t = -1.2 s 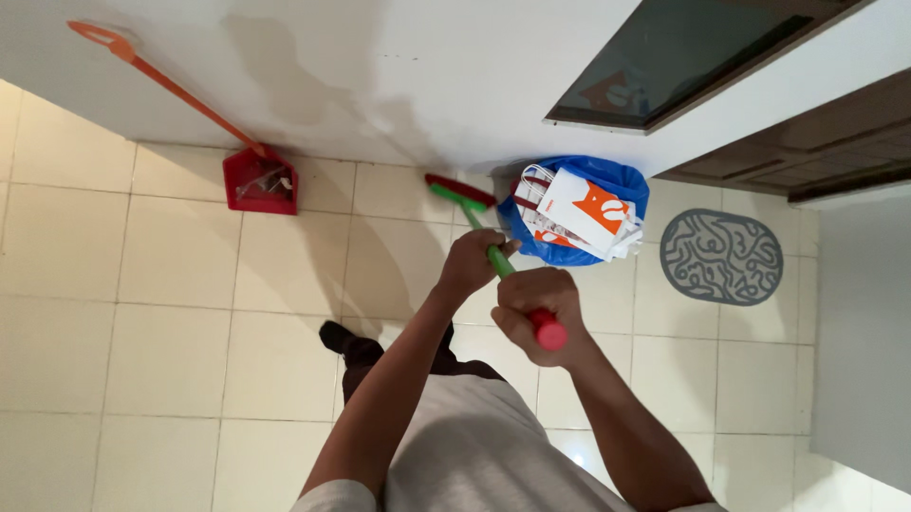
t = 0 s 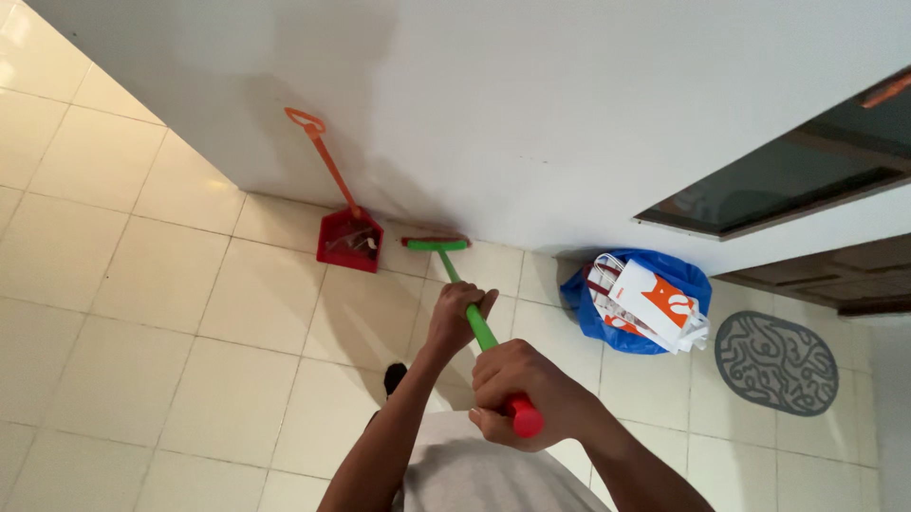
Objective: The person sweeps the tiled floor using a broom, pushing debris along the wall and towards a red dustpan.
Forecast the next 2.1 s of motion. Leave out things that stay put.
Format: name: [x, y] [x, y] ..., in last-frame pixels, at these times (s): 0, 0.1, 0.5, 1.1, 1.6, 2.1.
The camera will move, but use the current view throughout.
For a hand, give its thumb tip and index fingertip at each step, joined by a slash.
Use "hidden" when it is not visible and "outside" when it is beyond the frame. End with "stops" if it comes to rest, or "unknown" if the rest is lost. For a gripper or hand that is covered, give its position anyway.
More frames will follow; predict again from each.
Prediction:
green broom with red bristles and red tip: [478, 324] [464, 319] [450, 322] [488, 329] [487, 341] [495, 323]
left hand: [493, 294]/[474, 313] [482, 286]/[464, 303] [467, 293]/[453, 308] [503, 300]/[483, 317] [502, 315]/[485, 332] [511, 291]/[492, 311]
right hand: [483, 413]/[512, 411] [463, 410]/[491, 408] [453, 409]/[483, 395] [526, 440]/[560, 419] [518, 440]/[549, 422] [511, 423]/[552, 420]

